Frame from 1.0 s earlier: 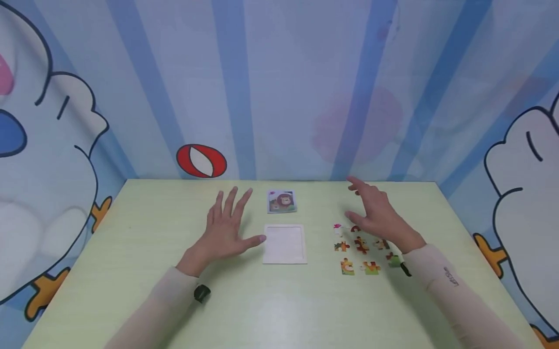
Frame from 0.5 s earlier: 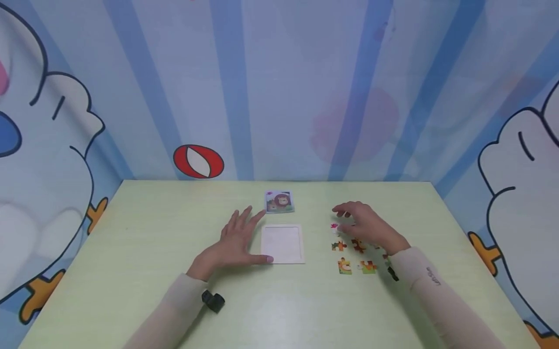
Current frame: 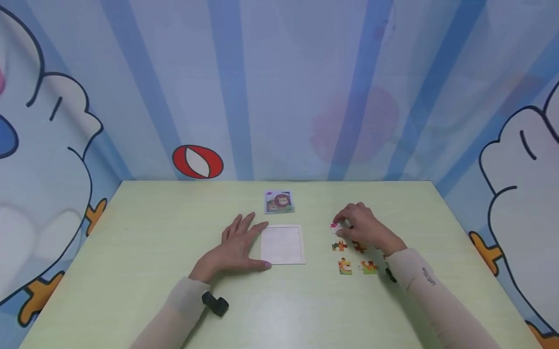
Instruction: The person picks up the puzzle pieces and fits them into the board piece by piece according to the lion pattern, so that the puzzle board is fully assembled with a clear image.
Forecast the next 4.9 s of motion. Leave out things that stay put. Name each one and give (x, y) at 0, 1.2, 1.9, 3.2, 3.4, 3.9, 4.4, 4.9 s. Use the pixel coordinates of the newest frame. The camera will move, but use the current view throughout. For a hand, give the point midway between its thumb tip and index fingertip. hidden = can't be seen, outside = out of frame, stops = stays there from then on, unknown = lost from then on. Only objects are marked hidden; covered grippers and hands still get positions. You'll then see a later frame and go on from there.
white puzzle piece with pink corner: (336, 228) (297, 225) (278, 234) (271, 233) stops
right hand: (331, 224) (296, 218) (278, 224) (273, 225) (272, 225) (269, 224) (284, 218) (332, 214)

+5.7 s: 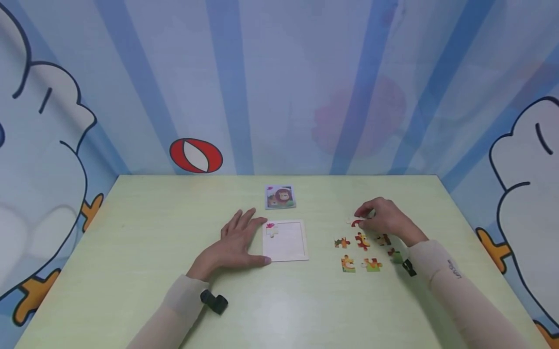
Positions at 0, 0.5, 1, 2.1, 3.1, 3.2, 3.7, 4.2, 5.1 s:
white puzzle piece with brown mane arc: (356, 222) (352, 219) (334, 218) (285, 229) stops
right hand: (349, 217) (349, 213) (329, 210) (286, 220) (285, 219) (285, 219) (283, 220) (288, 216) (346, 210)

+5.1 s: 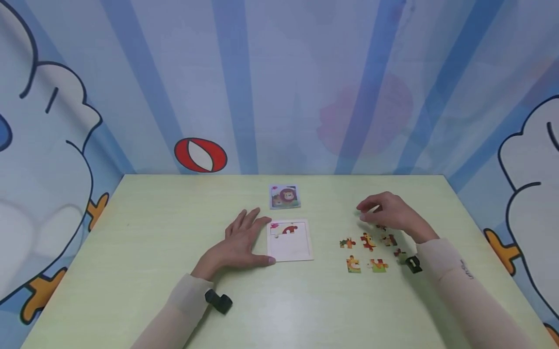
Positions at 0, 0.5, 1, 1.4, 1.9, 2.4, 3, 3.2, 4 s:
puzzle piece with dark corner: (382, 228) (380, 223) (380, 222) (357, 220) (327, 218) (305, 226) (300, 228) stops
right hand: (351, 210) (369, 218) (370, 217) (351, 212) (322, 211) (301, 219) (296, 222) (296, 221) (300, 219)

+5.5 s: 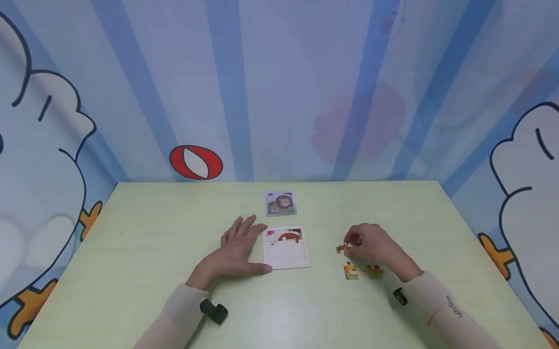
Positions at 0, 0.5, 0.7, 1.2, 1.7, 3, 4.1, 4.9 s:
dark green and orange puzzle piece: (343, 249) (338, 245) (331, 243) (307, 240) (283, 246) (274, 247) stops
right hand: (339, 243) (336, 238) (328, 234) (306, 232) (282, 237) (276, 237) (275, 239) (280, 230)

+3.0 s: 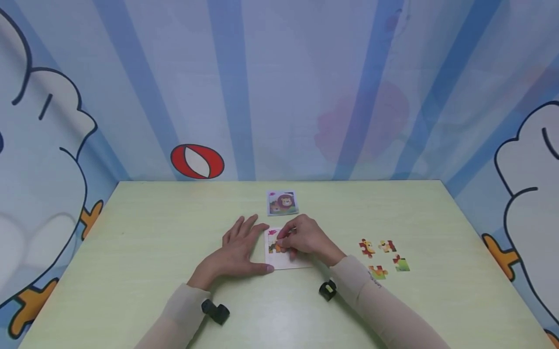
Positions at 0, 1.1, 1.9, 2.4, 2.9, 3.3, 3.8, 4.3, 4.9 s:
red-brown and yellow puzzle piece: (367, 248) (367, 248) (367, 248) (367, 248) (367, 248) (367, 247) (366, 243) (347, 236) (310, 239)
right hand: (277, 237) (277, 239) (282, 230) (318, 222) (354, 235) (356, 240) (356, 238) (340, 227) (305, 230)

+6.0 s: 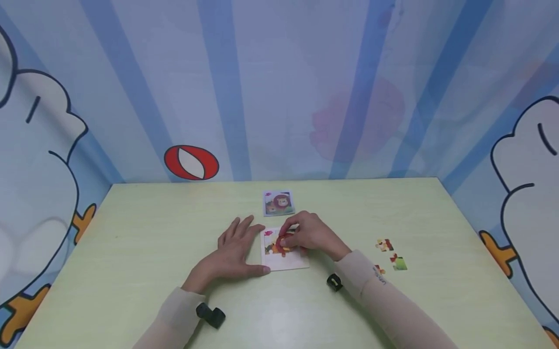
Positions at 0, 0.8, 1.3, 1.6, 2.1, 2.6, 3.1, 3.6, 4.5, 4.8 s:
puzzle piece with lion face and mane edge: (384, 245) (384, 245) (384, 245) (384, 245) (385, 244) (385, 243) (365, 241) (326, 241) (301, 244) (295, 245)
right hand: (280, 236) (290, 230) (333, 226) (360, 227) (379, 234) (378, 237) (362, 233) (326, 234) (303, 235) (298, 235)

